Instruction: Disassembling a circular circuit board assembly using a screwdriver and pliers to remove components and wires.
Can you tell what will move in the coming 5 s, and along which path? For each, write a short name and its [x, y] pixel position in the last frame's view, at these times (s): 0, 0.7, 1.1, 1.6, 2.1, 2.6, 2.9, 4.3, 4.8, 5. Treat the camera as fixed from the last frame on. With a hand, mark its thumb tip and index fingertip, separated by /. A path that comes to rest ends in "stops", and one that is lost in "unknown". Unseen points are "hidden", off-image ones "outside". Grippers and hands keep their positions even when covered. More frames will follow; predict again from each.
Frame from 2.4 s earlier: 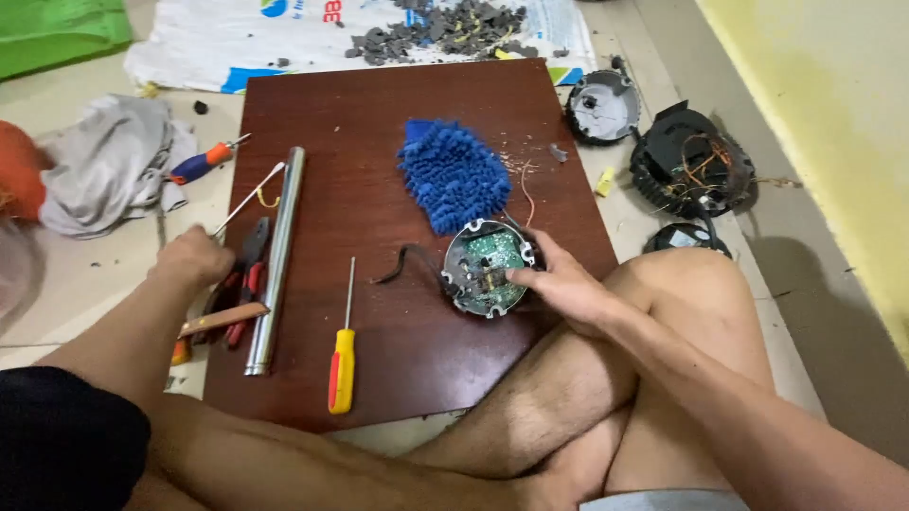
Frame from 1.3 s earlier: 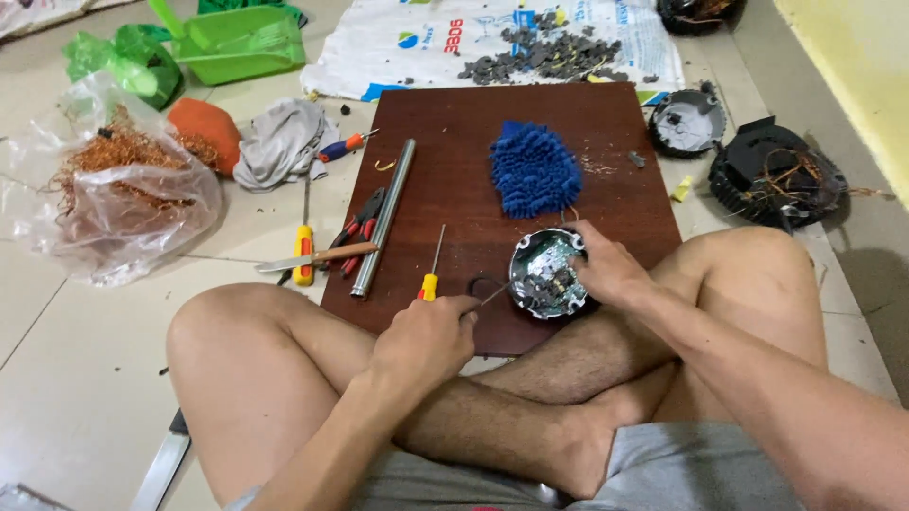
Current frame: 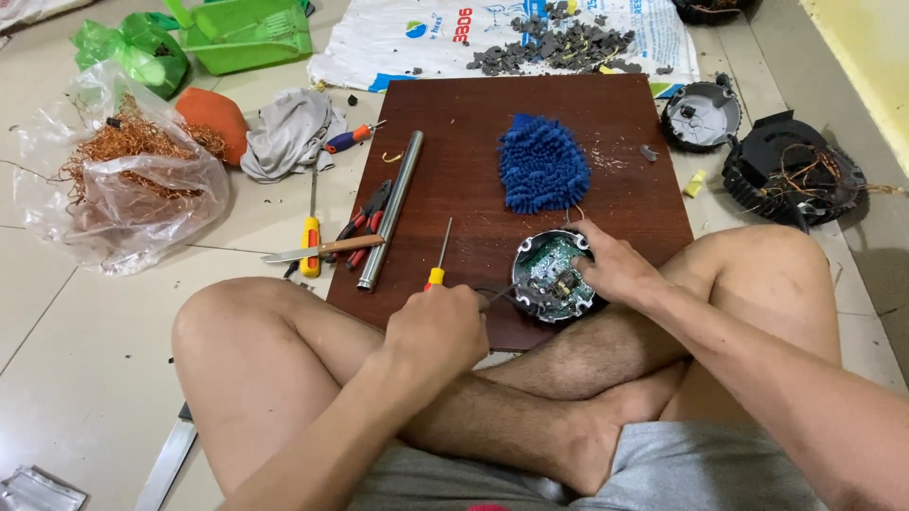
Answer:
long screwdriver with dark blue handle: [489, 302] [502, 292] [494, 312] [473, 307] [490, 300] [512, 297] [530, 303] [491, 299] [503, 302] [517, 305]
left hand: [471, 329]/[465, 325] [491, 302]/[483, 301] [491, 330]/[496, 319] [460, 318]/[465, 314] [478, 321]/[479, 319] [503, 317]/[502, 309] [534, 327]/[531, 308] [480, 314]/[487, 311] [481, 314]/[477, 318] [498, 319]/[491, 315]
right hand: [571, 266]/[565, 232] [569, 265]/[557, 231] [566, 266]/[562, 234] [566, 267]/[561, 234] [564, 262]/[557, 228] [581, 253]/[575, 218] [593, 256]/[590, 222] [574, 258]/[571, 224] stops

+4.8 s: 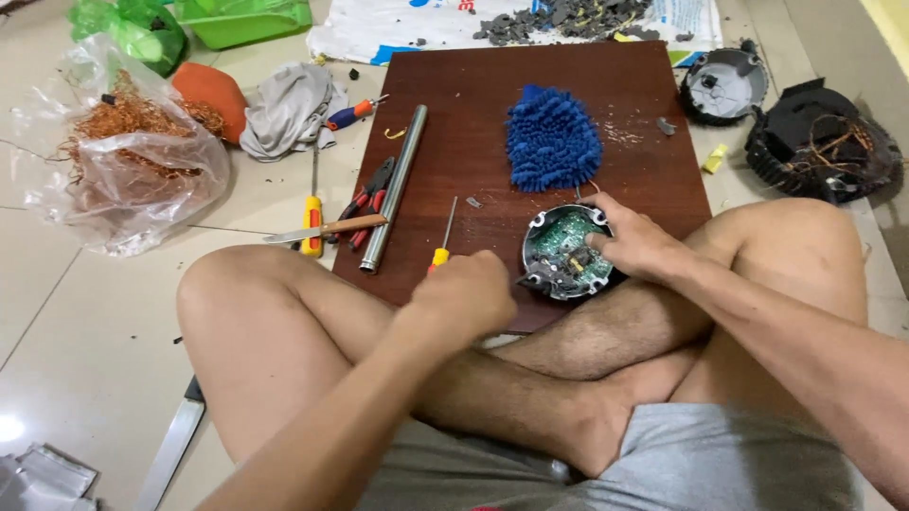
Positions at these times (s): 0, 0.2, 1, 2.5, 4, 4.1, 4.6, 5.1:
long screwdriver with dark blue handle: [514, 282] [528, 287] [505, 282] [546, 268] [508, 277] [512, 287] [518, 278] [537, 278]
left hand: [491, 294]/[488, 299] [509, 300]/[502, 297] [494, 294]/[500, 291] [527, 281]/[530, 299] [494, 288]/[499, 292] [510, 306]/[502, 315] [497, 307]/[495, 303] [527, 296]/[536, 297]

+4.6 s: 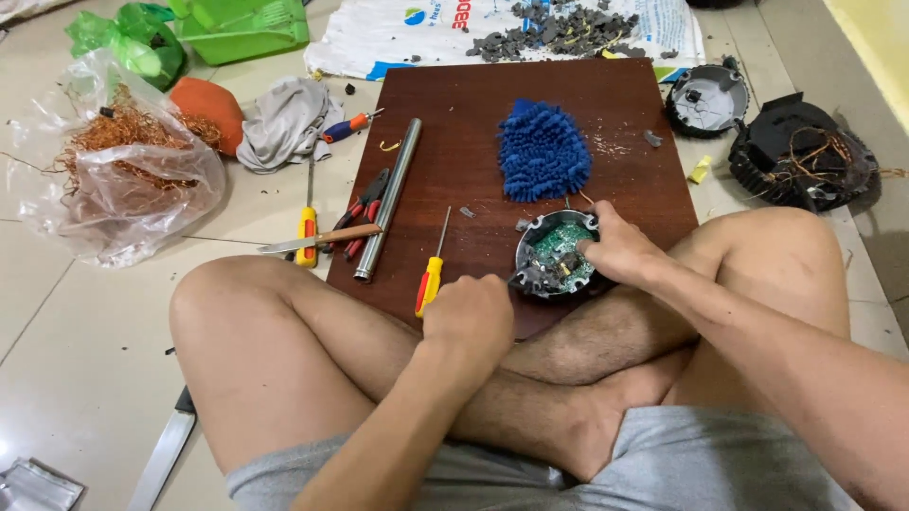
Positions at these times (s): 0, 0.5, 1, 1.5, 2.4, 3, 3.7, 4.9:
long screwdriver with dark blue handle: [508, 284] [527, 283] [541, 304] [537, 322] [539, 316] [549, 303] [549, 311] [544, 297]
left hand: [487, 312]/[486, 308] [517, 301]/[526, 302] [535, 327]/[549, 322] [527, 354]/[538, 328] [523, 354]/[537, 329] [537, 349]/[543, 337] [545, 353]/[543, 333] [540, 340]/[544, 313]
right hand: [576, 245]/[582, 216] [572, 246]/[571, 214] [571, 243]/[574, 214] [590, 203]/[612, 207] [588, 209]/[586, 236] [587, 210]/[586, 238] [589, 213]/[587, 243] [584, 215]/[584, 228]

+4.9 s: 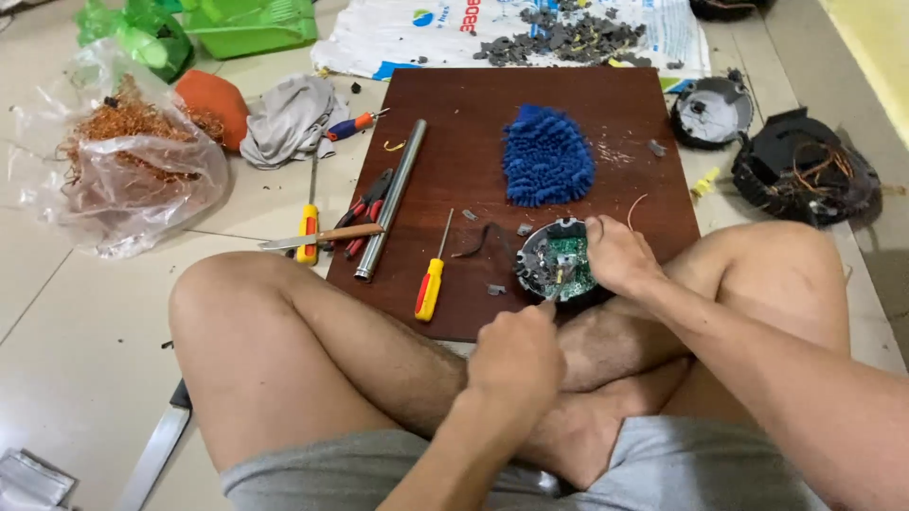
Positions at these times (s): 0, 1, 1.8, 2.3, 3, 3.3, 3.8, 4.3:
long screwdriver with dark blue handle: [547, 301] [535, 311] [540, 313] [542, 314] [536, 318] [525, 325] [528, 317] [520, 311]
left hand: [542, 344]/[546, 317] [518, 351]/[526, 316] [521, 353]/[535, 323] [529, 357]/[534, 319] [521, 352]/[534, 324] [510, 364]/[515, 338] [519, 337]/[522, 323] [491, 352]/[516, 321]
right hand: [588, 220]/[587, 233] [586, 218]/[587, 245] [591, 219]/[592, 237] [585, 224]/[595, 218] [579, 247]/[580, 243] [615, 200]/[639, 194] [590, 238]/[589, 230] [583, 237]/[581, 231]

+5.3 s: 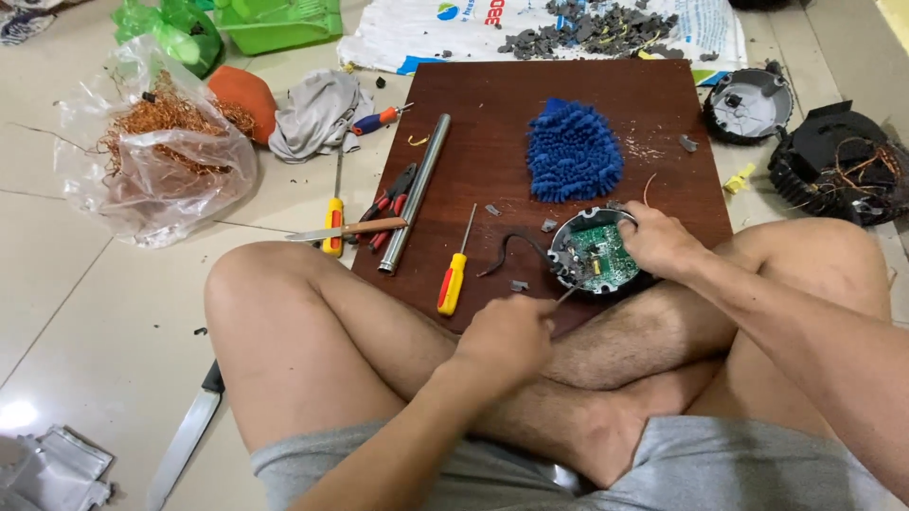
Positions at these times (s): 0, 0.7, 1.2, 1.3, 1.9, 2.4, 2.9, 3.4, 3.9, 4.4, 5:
long screwdriver with dark blue handle: [555, 304] [578, 285] [571, 283] [575, 287] [573, 289] [582, 275] [561, 281] [561, 277] [575, 263] [555, 287] [570, 256]
left hand: [542, 328]/[552, 320] [568, 323]/[571, 300] [556, 326]/[557, 300] [566, 339]/[567, 300] [566, 345]/[566, 303] [575, 334]/[572, 285] [556, 311]/[555, 294] [552, 307]/[549, 290] [564, 294]/[563, 288] [553, 276]/[560, 273] [565, 295]/[568, 295]
right hand: [623, 223]/[616, 218] [630, 226]/[629, 220] [625, 226]/[622, 220] [627, 228]/[623, 222] [625, 226]/[624, 220] [634, 225]/[634, 216] [633, 223]/[631, 216] [634, 222]/[631, 214] [628, 224]/[627, 217] [637, 225]/[635, 216] [627, 224]/[622, 212]

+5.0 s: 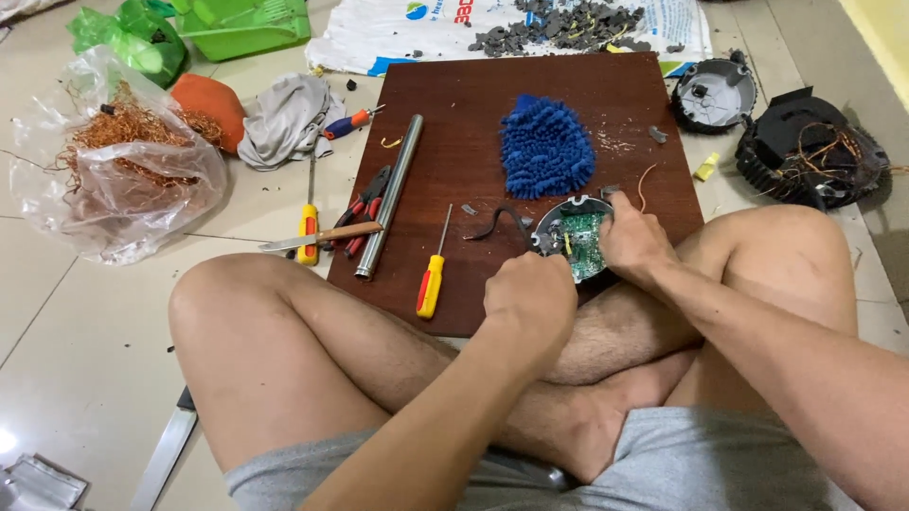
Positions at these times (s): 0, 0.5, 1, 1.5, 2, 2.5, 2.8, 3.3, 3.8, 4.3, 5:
long screwdriver with dark blue handle: [548, 255] [534, 282] [531, 290] [540, 290] [544, 295] [531, 312] [543, 304] [551, 304] [559, 291] [556, 295] [558, 286]
left hand: [544, 295]/[547, 294] [525, 300]/[529, 291] [527, 315]/[525, 297] [527, 339]/[530, 299] [531, 339]/[536, 307] [521, 324]/[535, 316] [529, 341]/[538, 321] [545, 326]/[551, 316] [551, 340]/[552, 298] [540, 340]/[545, 312] [556, 310]/[559, 297]
right hand: [605, 222]/[600, 210] [595, 224]/[588, 215] [595, 225]/[588, 217] [594, 226]/[591, 216] [594, 228]/[589, 224] [600, 225]/[595, 220] [602, 228]/[598, 217] [604, 227]/[601, 215] [613, 222]/[611, 214] stops

